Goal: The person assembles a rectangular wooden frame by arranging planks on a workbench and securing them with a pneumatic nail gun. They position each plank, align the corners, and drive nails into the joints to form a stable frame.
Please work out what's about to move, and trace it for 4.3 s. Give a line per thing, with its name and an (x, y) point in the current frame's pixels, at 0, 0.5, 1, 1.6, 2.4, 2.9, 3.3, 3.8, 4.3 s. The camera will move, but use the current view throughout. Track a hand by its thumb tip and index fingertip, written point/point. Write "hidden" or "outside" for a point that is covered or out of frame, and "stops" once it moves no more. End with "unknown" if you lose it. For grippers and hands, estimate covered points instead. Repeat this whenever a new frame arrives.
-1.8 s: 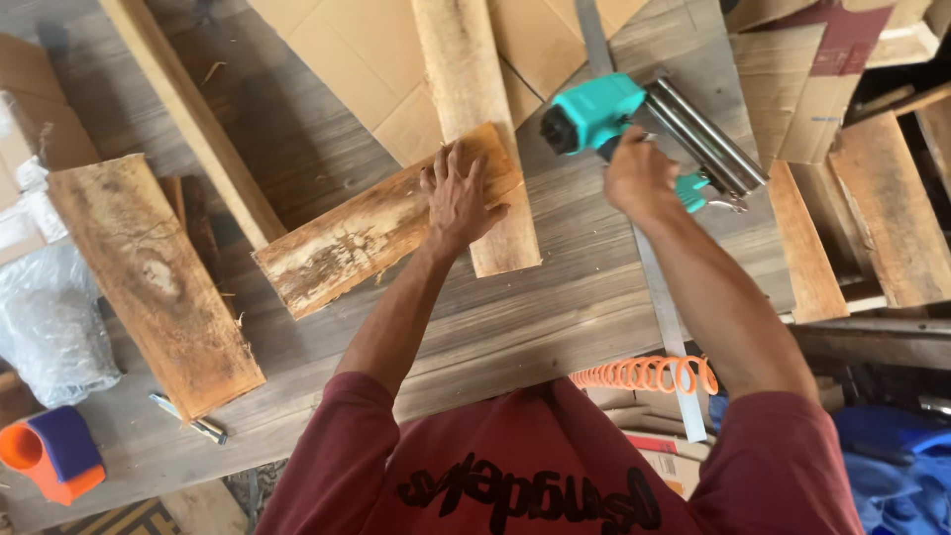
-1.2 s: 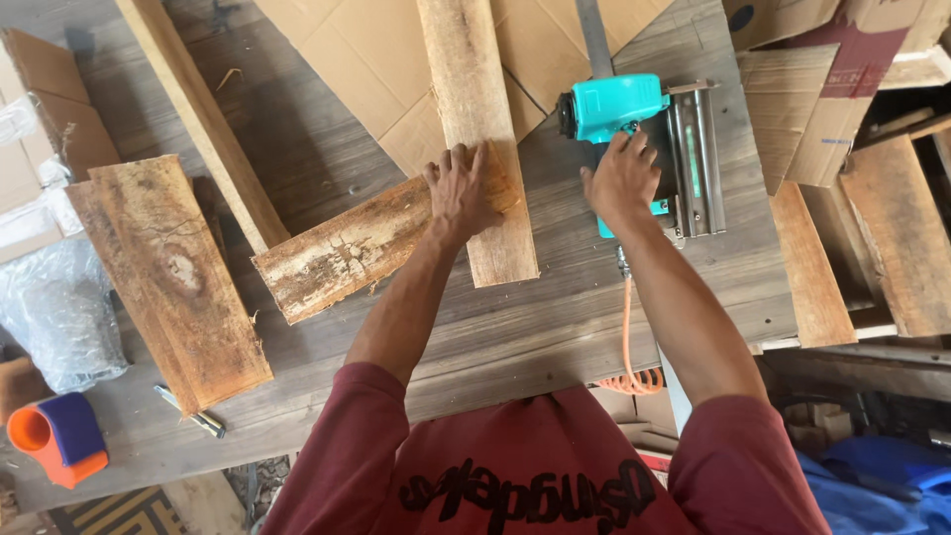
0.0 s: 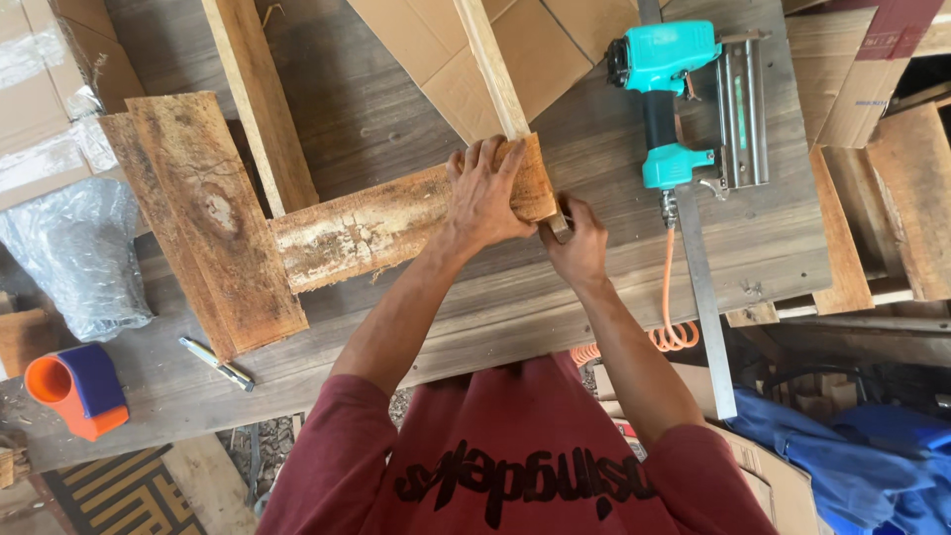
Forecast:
long pale wooden plank: (495, 74) (490, 58) (512, 63) (508, 69) (509, 79) (508, 76) (507, 75) (504, 68) (504, 64)
left hand: (531, 230)/(523, 143) (568, 166)/(507, 138) (550, 157)/(514, 143) (541, 163)/(514, 126) (544, 160)/(516, 136) (548, 159)/(515, 126) (551, 157)/(517, 128) (550, 153)/(508, 100) (547, 166)/(508, 97)
right hand: (542, 222)/(560, 194) (534, 207)/(545, 184) (526, 213)/(542, 189) (530, 218)/(542, 194) (541, 223)/(549, 215) (530, 232)/(546, 216) (536, 225)/(548, 217) (543, 225)/(558, 224) (546, 225)/(560, 224)

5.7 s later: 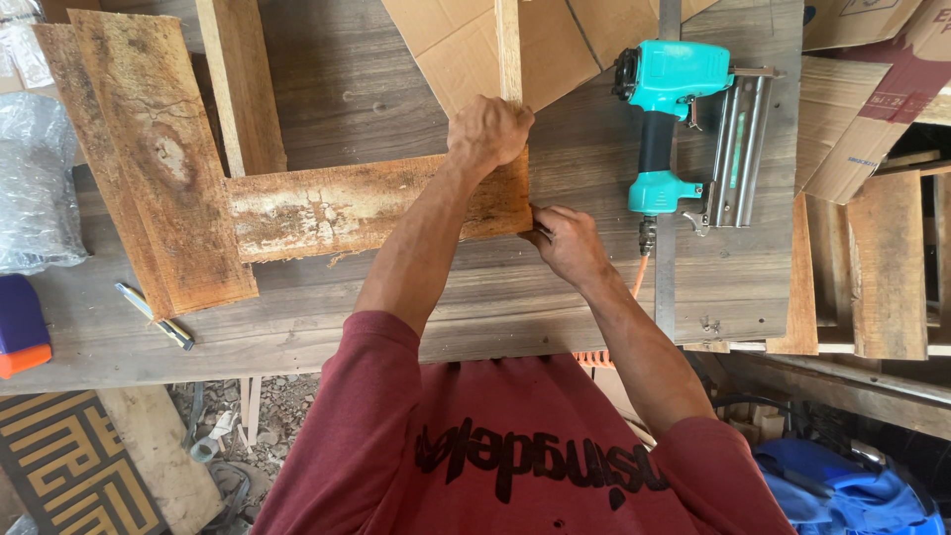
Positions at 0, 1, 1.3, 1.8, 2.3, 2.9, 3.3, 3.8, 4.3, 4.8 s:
teal pneumatic nail gun: (679, 134) (679, 134) (684, 131) (681, 145) (736, 176) (635, 185) (640, 112) (620, 67) (620, 53) (629, 62)
long pale wooden plank: (508, 53) (516, 41) (506, 30) stops
left hand: (524, 107)/(508, 141) (542, 141)/(534, 131) (636, 167)/(630, 151) (670, 145)/(645, 140) (688, 173)/(657, 113) (570, 242)/(540, 132) (492, 154)/(479, 150) (496, 153)/(480, 158) stops
right hand: (521, 232)/(527, 221) (582, 207)/(607, 174) (626, 162)/(689, 127) (648, 170)/(699, 133) (711, 242)/(708, 196) (632, 246)/(680, 229) (674, 159)/(696, 159) (656, 110)/(679, 107) (661, 97)/(684, 91) (667, 104)/(693, 100)

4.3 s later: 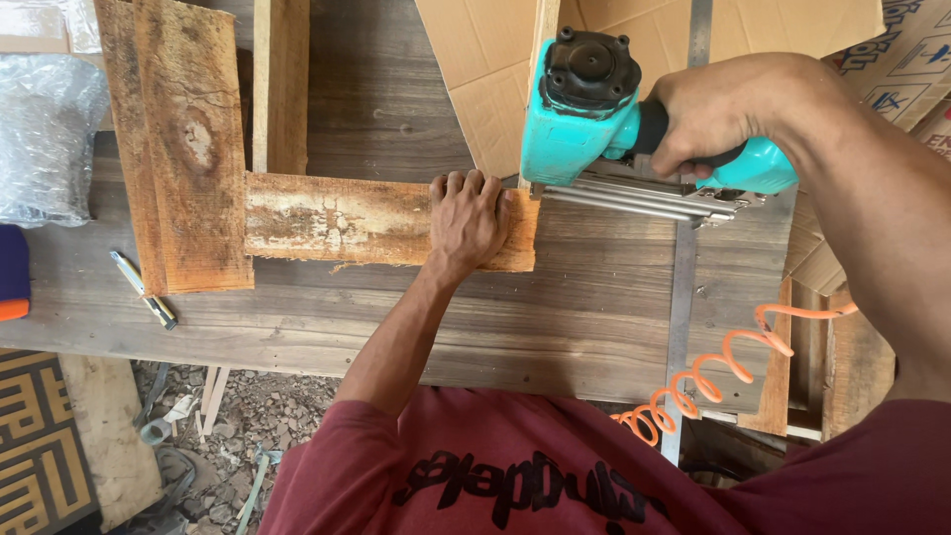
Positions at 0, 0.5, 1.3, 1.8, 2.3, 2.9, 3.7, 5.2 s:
teal pneumatic nail gun: (642, 134) (649, 144) (638, 182) (638, 182) (671, 185) (627, 215) (660, 208) (625, 233)
left hand: (510, 194)/(493, 198) (511, 195)/(494, 197) (511, 194)/(495, 200) (509, 194)/(495, 201) (509, 195)/(494, 198) (509, 195)/(492, 205) (507, 194)/(492, 198) (515, 280)/(497, 202)
right hand: (673, 178)/(694, 177) (678, 185)/(701, 187) (667, 224)/(686, 225) (662, 221)/(681, 224) (687, 231)/(707, 243) (654, 253)/(668, 252) (669, 252)/(689, 257) (652, 271)/(670, 264)

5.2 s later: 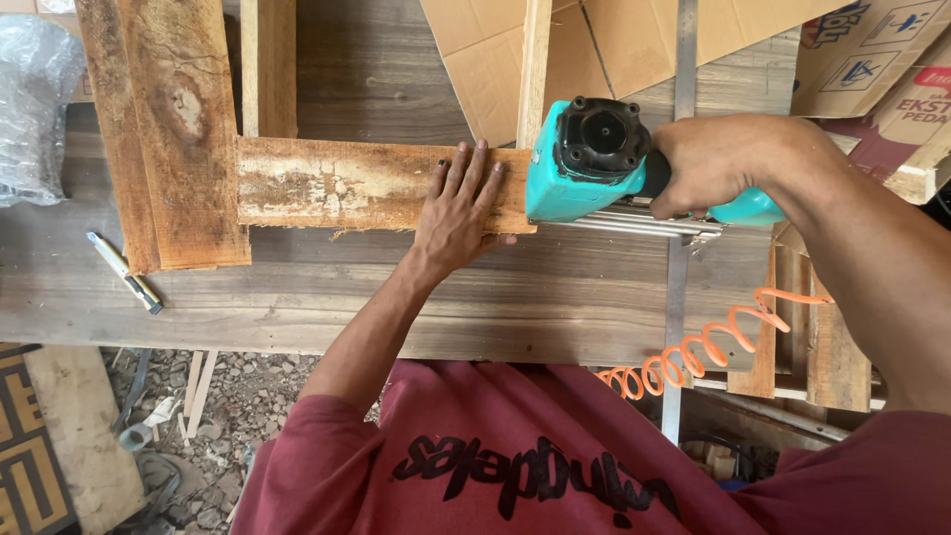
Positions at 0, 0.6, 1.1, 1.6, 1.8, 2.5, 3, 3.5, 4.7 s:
teal pneumatic nail gun: (639, 174) (682, 172) (687, 212) (713, 238) (692, 232) (679, 235) stops
short wooden plank with white patch: (386, 184) (386, 185) (390, 186) (390, 186) (390, 186) (389, 186) (399, 190) (482, 147) outside
long pale wooden plank: (535, 62) (535, 62) (535, 62) (535, 62) (535, 62) (535, 13) (526, 3) outside hidden
long pale wooden plank: (269, 67) (269, 67) (269, 67) (269, 67) (269, 67) (247, 10) outside outside outside
left hand: (519, 243)/(499, 164) (521, 243)/(500, 164) (644, 230)/(610, 185) (675, 212)/(637, 168) (659, 211)/(642, 167) (366, 157)/(336, 124) (336, 183)/(312, 155) (400, 179)/(383, 155) (429, 50)/(411, 8)
right hand: (664, 214)/(682, 206) (687, 222)/(699, 204) (681, 258)/(691, 203) (649, 251)/(692, 215) (639, 240)/(680, 210) (455, 193)/(469, 138) (347, 164)/(370, 142) (388, 128)/(441, 127) (505, 84)/(499, 50)

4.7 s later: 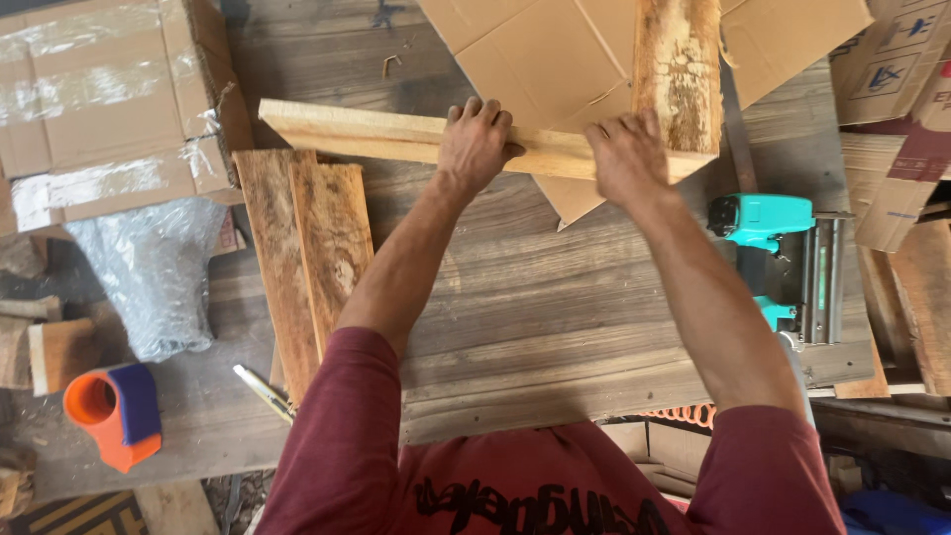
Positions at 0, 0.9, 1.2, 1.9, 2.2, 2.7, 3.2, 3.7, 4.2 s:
short wooden plank with white patch: (678, 52) outside outside outside outside outside outside hidden hidden
long pale wooden plank: hidden outside outside (423, 27) (440, 27) (451, 77) (428, 109) (432, 129) (402, 151)
long pale wooden plank: (483, 143) (528, 134) (549, 102) (640, 163) (663, 143) (700, 130) (682, 118) (689, 107) (643, 141)
short weathered wooden plank: (282, 275) (282, 275) (282, 275) (282, 275) (276, 293) (279, 283) stops
left hand: (519, 154)/(504, 127) (424, 143)/(404, 128) (445, 113)/(427, 96) (581, 260)/(562, 236) (419, 154)/(374, 103) (432, 223)/(413, 214) (444, 239)/(427, 253) (445, 249)/(425, 259) (425, 259)/(408, 269)
right hand: (596, 171)/(587, 144) (497, 134)/(553, 139) (498, 90)/(551, 110) (568, 215)/(634, 170) (631, 183)/(672, 135) (672, 177)/(698, 123) (647, 167)/(680, 113) (654, 247)/(684, 192) (627, 243)/(661, 186)

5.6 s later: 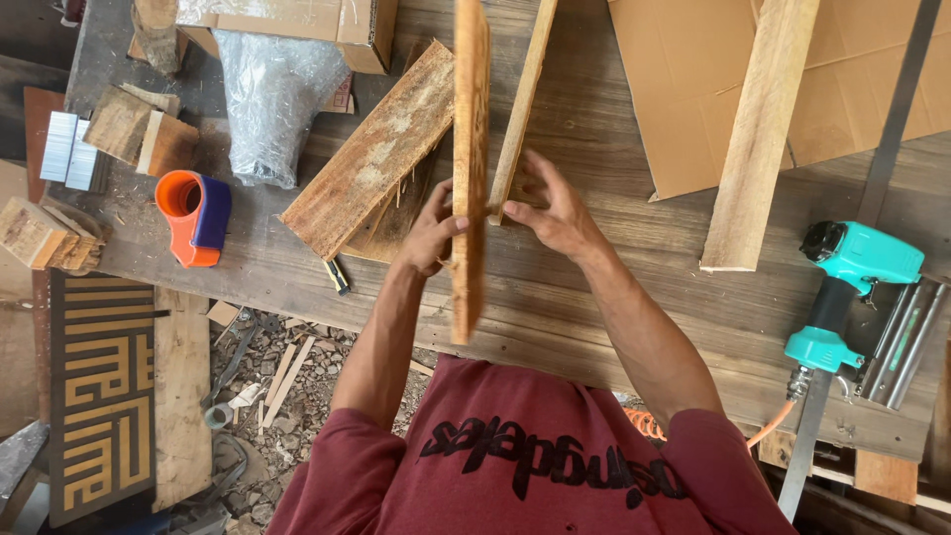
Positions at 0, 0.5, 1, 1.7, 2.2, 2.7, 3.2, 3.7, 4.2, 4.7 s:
long pale wooden plank: (526, 97) (554, 58) (543, 79) (551, 82) (546, 78) (538, 80) (540, 91) (541, 96) (565, 47) (565, 47)
short wooden plank with oval knot: (470, 171) (604, 170) (632, 203) (655, 192) (639, 201) (643, 201) (653, 211) (654, 219) (641, 212) (608, 200)
left hand: (471, 219)/(464, 176) (552, 260)/(547, 233) (501, 184)/(491, 168) (520, 169)/(516, 161) (532, 204)/(512, 157) (528, 219)/(502, 177) (525, 235)/(517, 194) (522, 236)/(516, 199) (646, 268)/(667, 194) (828, 303)/(810, 273)
right hand: (504, 207)/(531, 152) (583, 238)/(588, 137) (611, 247)/(606, 165) (623, 190)/(638, 173) (613, 215)/(610, 196) (577, 232)/(583, 163) (590, 241)/(591, 172) (588, 247)/(591, 176) (672, 216)/(719, 174) (807, 316)/(865, 307)

